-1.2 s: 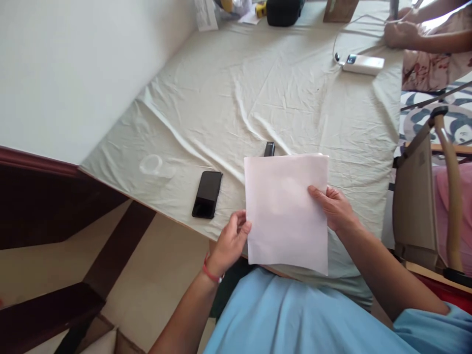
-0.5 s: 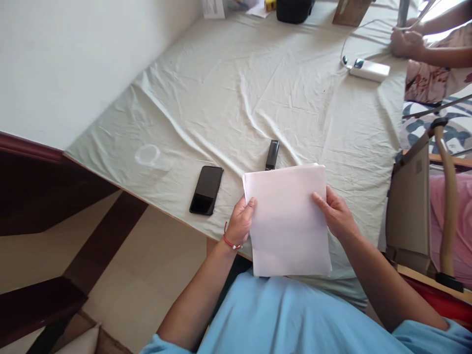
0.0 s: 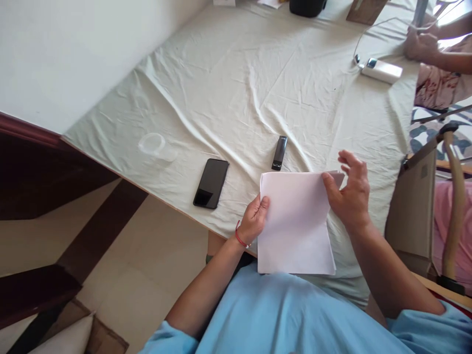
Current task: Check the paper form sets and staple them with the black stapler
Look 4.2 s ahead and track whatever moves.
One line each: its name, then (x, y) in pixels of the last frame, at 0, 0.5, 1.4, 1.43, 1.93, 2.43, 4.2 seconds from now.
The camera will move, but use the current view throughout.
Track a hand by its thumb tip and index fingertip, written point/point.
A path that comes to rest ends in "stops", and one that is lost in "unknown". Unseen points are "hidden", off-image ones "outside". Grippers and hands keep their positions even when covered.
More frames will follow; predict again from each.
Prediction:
left hand: (269, 196)/(276, 192) (260, 191)/(275, 195) (266, 184)/(282, 186) (267, 185)/(282, 187) (271, 183)/(274, 195) stops
right hand: (323, 175)/(336, 151) (290, 174)/(288, 179) (291, 171)/(291, 178) (291, 172)/(290, 178) (286, 169)/(284, 174) (286, 166)/(285, 171) (291, 171)/(275, 157)

